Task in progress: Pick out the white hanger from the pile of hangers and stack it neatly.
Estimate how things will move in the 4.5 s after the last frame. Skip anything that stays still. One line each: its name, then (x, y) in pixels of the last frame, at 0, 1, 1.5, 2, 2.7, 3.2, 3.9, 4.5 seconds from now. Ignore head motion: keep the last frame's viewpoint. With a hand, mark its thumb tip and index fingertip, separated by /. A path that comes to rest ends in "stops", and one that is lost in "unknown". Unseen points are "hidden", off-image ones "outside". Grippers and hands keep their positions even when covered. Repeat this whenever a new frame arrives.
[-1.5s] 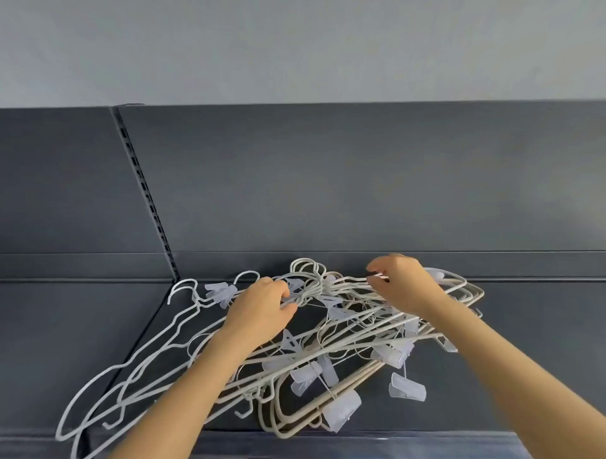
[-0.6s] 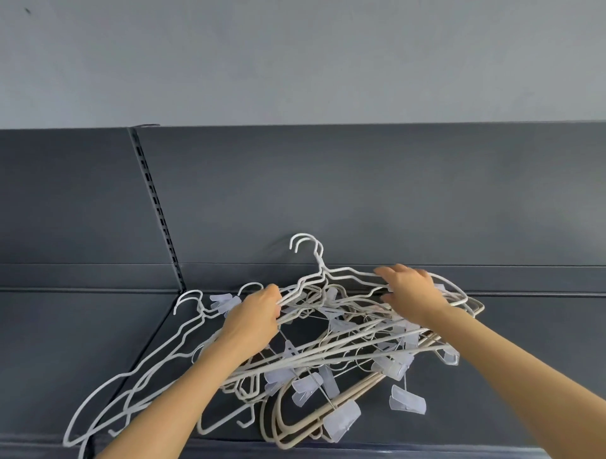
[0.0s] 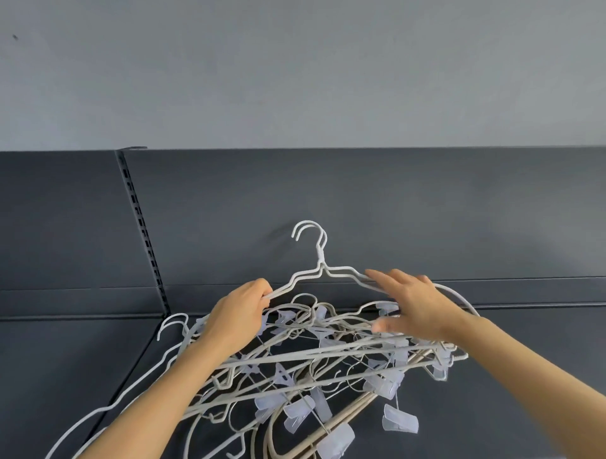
pair of white hangers: (324, 298) (397, 312) outside outside outside (478, 315) stops
white hanger: hidden hidden hidden hidden hidden hidden (329, 359) (314, 350)
left hand: (260, 292)/(264, 300) (341, 297)/(345, 275) (464, 328)/(460, 280) (537, 346)/(524, 303) (524, 349)/(510, 311) (491, 351)/(479, 313) (337, 349)/(328, 306) (264, 365)/(264, 331)
right hand: (366, 323)/(365, 268) (438, 372)/(441, 287) outside outside outside (563, 374)/(549, 319) (398, 337)/(388, 309) (350, 326)/(360, 338)

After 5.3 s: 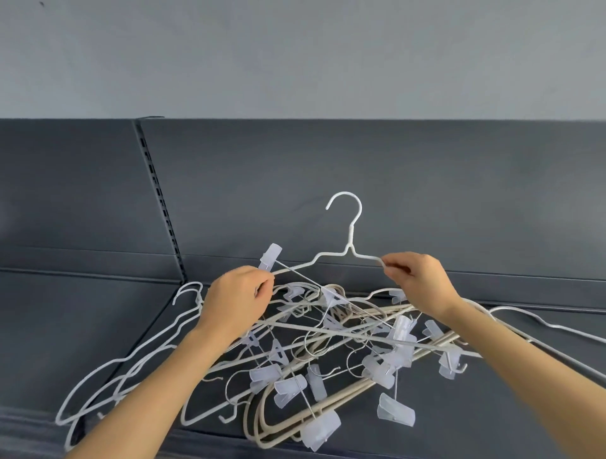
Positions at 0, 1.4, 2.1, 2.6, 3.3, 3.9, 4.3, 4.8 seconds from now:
white hanger: (348, 284) (264, 284) (226, 319) (209, 330) (225, 309) (226, 297) (239, 292) (275, 276)
white hanger: hidden hidden (289, 317) (254, 321) (265, 232) (281, 223) (292, 218) (297, 232)
left hand: (264, 280)/(263, 294) (246, 267)/(240, 244) (208, 284)/(207, 294) (191, 297)/(194, 309) (199, 277)/(211, 287) (200, 271)/(211, 280) (214, 265)/(224, 274) (252, 235)/(251, 249)
right hand: (390, 267)/(388, 276) (308, 261)/(301, 264) (333, 290)/(328, 289) (318, 291)/(320, 295) (334, 248)/(336, 253) (351, 242)/(349, 245) (365, 241)/(362, 241) (373, 245)/(372, 244)

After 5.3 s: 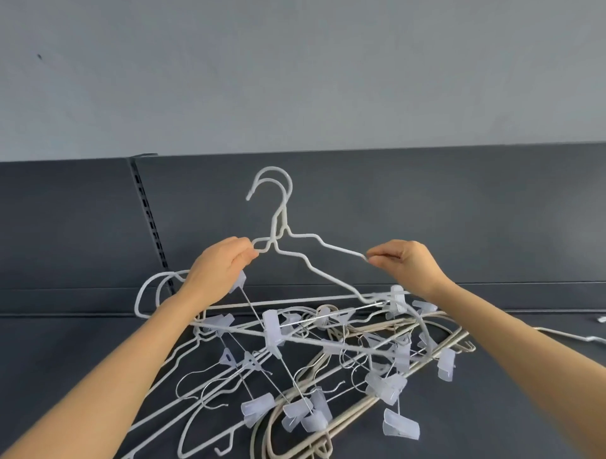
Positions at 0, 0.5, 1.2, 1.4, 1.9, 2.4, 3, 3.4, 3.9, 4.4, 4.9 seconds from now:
white hanger: (276, 289) (260, 285) (264, 291) (264, 296) (267, 289) (277, 299) (283, 297) (282, 298) (286, 269) (276, 246) (249, 249)
white hanger: (287, 265) (269, 272) (268, 287) (273, 293) (277, 296) (283, 294) (289, 294) (291, 292) (290, 260) (280, 237) (253, 238)
wire hanger with translucent clips: (341, 317) (329, 310) (331, 311) (332, 312) (337, 311) (342, 314) (342, 316) (345, 314) (350, 312) (318, 328) (303, 318)
left hand: (250, 249)/(243, 266) (229, 257)/(227, 279) (225, 268)/(224, 294) (229, 272)/(230, 295) (228, 275)/(228, 291) (249, 273)/(240, 297) (254, 276)/(244, 302) (256, 271)/(245, 297) (254, 248)/(252, 272) (241, 231)/(245, 255) (215, 236)/(229, 254)
right hand: (372, 259)/(366, 256) (378, 298)/(383, 302) (389, 286)/(384, 279) (392, 293)/(388, 287) (399, 301)/(397, 296) (407, 295)/(402, 293) (403, 284)/(399, 280) (406, 300)/(406, 296) (415, 314)/(411, 312) (318, 326)/(309, 303) (298, 311)/(299, 318)

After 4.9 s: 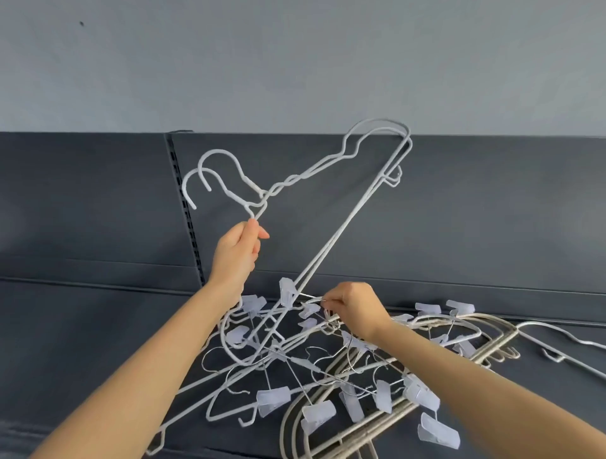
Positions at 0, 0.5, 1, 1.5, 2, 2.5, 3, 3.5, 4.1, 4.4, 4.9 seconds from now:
white hanger: (286, 235) (295, 231) (289, 219) (284, 229) (253, 215) (227, 207) (244, 215) (261, 218) (381, 233) (451, 266) (558, 299)
white hanger: (291, 224) (295, 217) (274, 199) (265, 198) (229, 190) (208, 190) (222, 192) (241, 183) (403, 185) (491, 228) (591, 290)
wire hanger with translucent clips: (336, 310) (342, 313) (338, 312) (340, 313) (331, 359) (330, 362) (314, 310) (338, 324) (338, 324) (338, 324) hidden
left hand: (252, 219)/(265, 239) (253, 219)/(274, 227) (252, 219)/(261, 236) (251, 221)/(243, 245) (214, 204)/(208, 231) (188, 210)/(188, 234) (202, 214)/(193, 237) (227, 202)/(217, 224) (384, 209)/(364, 222) (469, 228)/(438, 236) (580, 254)/(558, 247)
right hand: (330, 302)/(330, 310) (332, 304)/(335, 318) (340, 307)/(337, 314) (343, 308)/(338, 315) (291, 339)/(312, 347) (284, 342)/(277, 335) (299, 295)/(288, 291) (349, 273)/(349, 283) (515, 289)/(514, 280) (572, 294)/(605, 257) outside

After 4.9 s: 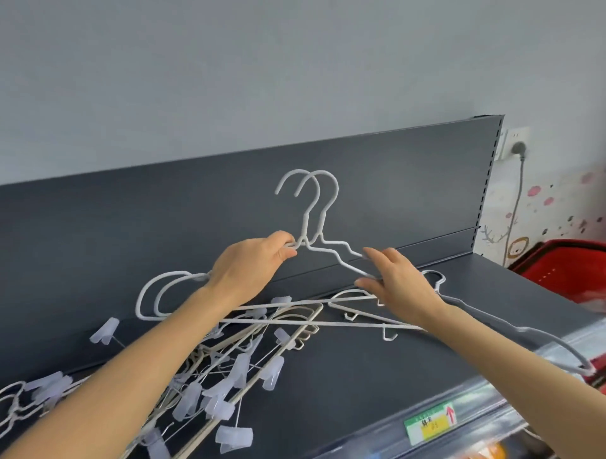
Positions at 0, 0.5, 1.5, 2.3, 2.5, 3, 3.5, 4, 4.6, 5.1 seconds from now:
pair of white hangers: (445, 317) (445, 317) (445, 317) (444, 310) (447, 305) (446, 303) (449, 283) (442, 284) (437, 282) (438, 300)
white hanger: (301, 279) (394, 289) (431, 317) (436, 320) (439, 320) (440, 322) (442, 320) (441, 315) (439, 312) (433, 310)
white hanger: (320, 265) (408, 288) (437, 315) (440, 318) (443, 317) (443, 318) (446, 316) (446, 312) (445, 311) (436, 308)
left hand: (292, 242)/(289, 238) (395, 251)/(383, 248) (384, 319)/(387, 284) (370, 325)/(370, 287) (364, 322)/(363, 286) (388, 328)/(389, 321) (392, 342)/(398, 327) (374, 350)/(391, 337) (374, 358)/(387, 338) (370, 323)/(359, 312)
right hand: (353, 280)/(364, 247) (458, 284)/(460, 287) (467, 303)/(475, 294) (462, 337)/(462, 290) (463, 327)/(459, 289) (475, 322)/(464, 282) (468, 303)/(460, 266) (464, 305)/(461, 268) (482, 308)/(472, 282) (466, 333)/(470, 287)

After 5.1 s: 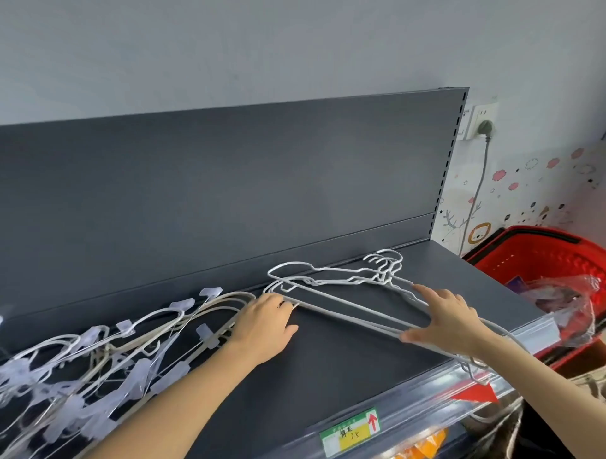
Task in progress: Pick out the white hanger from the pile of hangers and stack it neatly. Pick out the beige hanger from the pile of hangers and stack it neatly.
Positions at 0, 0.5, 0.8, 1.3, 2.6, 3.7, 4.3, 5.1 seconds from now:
left hand: (297, 320)/(289, 306) (262, 328)/(252, 311) (188, 350)/(184, 324) outside outside outside outside outside
right hand: (396, 332)/(409, 281) (345, 341)/(359, 280) (248, 353)/(260, 289) (80, 384)/(90, 364) outside outside outside outside

